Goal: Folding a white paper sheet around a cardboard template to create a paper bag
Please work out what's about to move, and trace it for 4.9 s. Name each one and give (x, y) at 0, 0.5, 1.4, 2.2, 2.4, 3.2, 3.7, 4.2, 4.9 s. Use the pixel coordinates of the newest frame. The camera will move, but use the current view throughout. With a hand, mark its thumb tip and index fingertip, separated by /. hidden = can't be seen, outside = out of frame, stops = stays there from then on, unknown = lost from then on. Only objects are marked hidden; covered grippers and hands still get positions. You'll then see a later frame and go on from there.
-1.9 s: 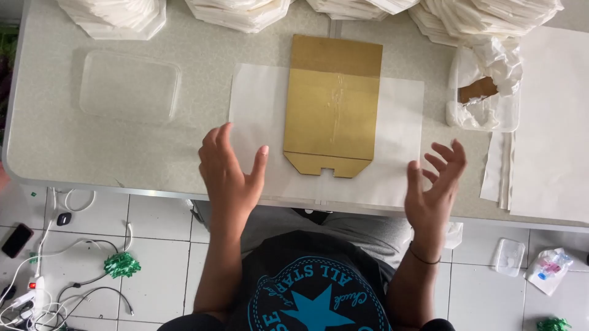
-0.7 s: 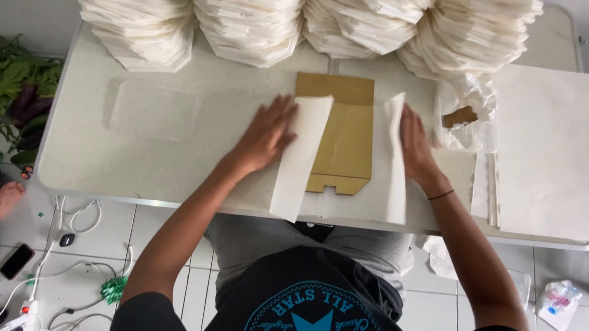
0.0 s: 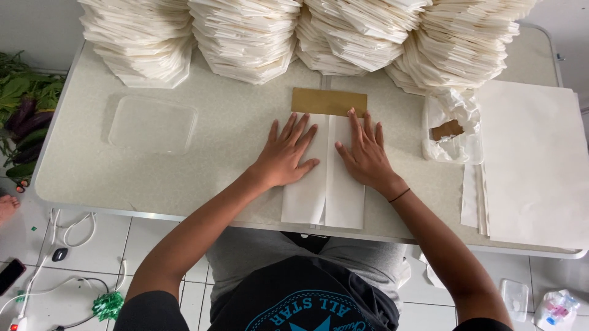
left hand: (318, 162)/(316, 128) (322, 160)/(315, 127) (317, 222)/(322, 194) (321, 189)/(329, 147) (327, 196)/(322, 161) (339, 237)/(333, 208) (321, 162)/(319, 123) (320, 167)/(323, 126) (322, 172)/(334, 138)
right hand: (336, 143)/(348, 113) (350, 145)/(355, 115) (342, 149)/(349, 118) (344, 147)/(352, 117) (343, 145)/(351, 116) (343, 147)/(350, 117) (343, 147)/(351, 117) (338, 149)/(344, 117) (330, 150)/(337, 115)

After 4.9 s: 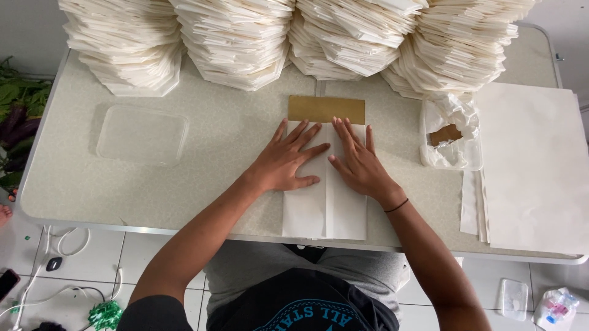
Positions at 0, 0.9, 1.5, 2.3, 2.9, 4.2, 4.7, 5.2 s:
left hand: (318, 181)/(329, 146) (315, 181)/(331, 149) (315, 178)/(330, 148) (316, 179)/(328, 147) (315, 180)/(330, 147) (319, 180)/(325, 135) stops
right hand: (326, 158)/(333, 122) (338, 164)/(356, 122) (338, 189)/(357, 146) (370, 279)/(369, 236) (323, 171)/(335, 118) (325, 165)/(328, 119) (324, 161)/(328, 119) (325, 162)/(332, 115)

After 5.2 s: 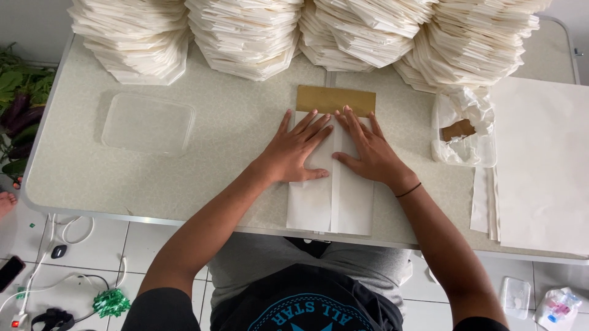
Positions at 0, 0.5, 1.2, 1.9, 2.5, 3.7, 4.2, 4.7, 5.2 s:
white paper sheet: (332, 173) (332, 172) (334, 174) (328, 166) stops
left hand: (327, 175)/(334, 128) (329, 176)/(334, 126) (300, 245)/(310, 179) (318, 175)/(330, 151) (325, 178)/(329, 139) (324, 174)/(338, 146) stops
right hand: (333, 155)/(342, 107) (333, 157)/(336, 111) (333, 157)/(338, 111) (329, 150)/(333, 107) (338, 172)/(346, 118) (330, 171)/(338, 112) (326, 167)/(337, 110) (349, 166)/(370, 111) (356, 234)/(369, 186)

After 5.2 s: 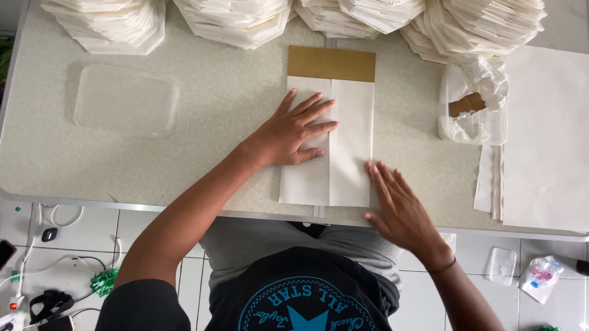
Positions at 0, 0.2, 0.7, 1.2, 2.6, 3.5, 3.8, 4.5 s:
left hand: (323, 153)/(338, 126) (322, 153)/(337, 125) (324, 152)/(338, 126) (323, 152)/(340, 125) (324, 152)/(337, 136) (324, 153)/(339, 135) (325, 153)/(335, 132) (325, 154)/(323, 117)
right hand: (359, 217)/(372, 166) (373, 250)/(372, 203) (333, 213)/(334, 177) (327, 208)/(320, 205) (345, 189)/(352, 149) (388, 153)/(412, 118) (454, 135)/(467, 123) (380, 194)/(413, 194)

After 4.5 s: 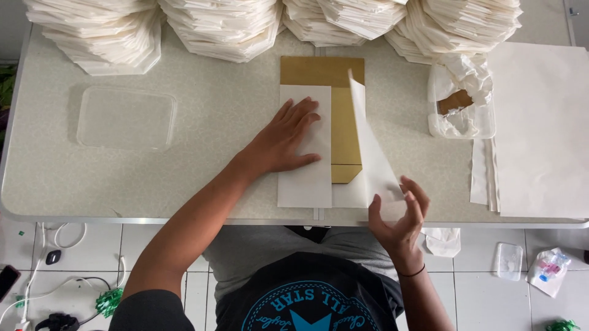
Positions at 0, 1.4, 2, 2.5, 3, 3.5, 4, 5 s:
left hand: (321, 159)/(318, 123) (322, 158)/(332, 132) (319, 156)/(334, 128) (321, 155)/(335, 128) (321, 156)/(336, 125) (321, 155)/(335, 125) (321, 159)/(325, 120) (318, 158)/(326, 117)
right hand: (377, 194)/(408, 192) (331, 203)/(323, 187) (387, 180)/(391, 151) (396, 152)/(435, 109) (441, 130)/(440, 123) (472, 116)/(457, 118) (380, 115)/(358, 103) (351, 92)/(331, 90)

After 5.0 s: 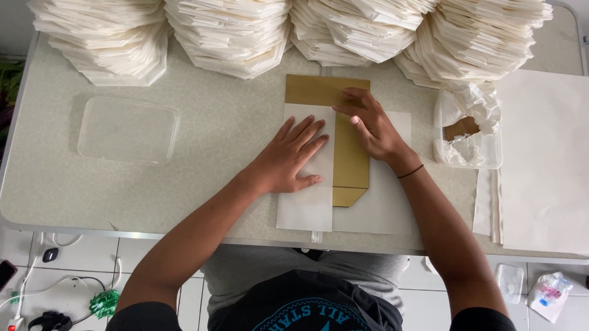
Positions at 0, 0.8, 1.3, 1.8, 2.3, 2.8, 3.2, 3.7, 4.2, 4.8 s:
left hand: (318, 180)/(328, 139) (319, 181)/(328, 138) (322, 183)/(322, 134) stops
right hand: (355, 117)/(335, 112) (361, 114)/(334, 121) (357, 113)/(337, 99) (359, 119)/(335, 115) (353, 131)/(334, 121) (348, 137)/(330, 130) (346, 142)/(332, 129) (349, 140)/(334, 131) (348, 142)/(332, 142) (348, 148)/(330, 150)

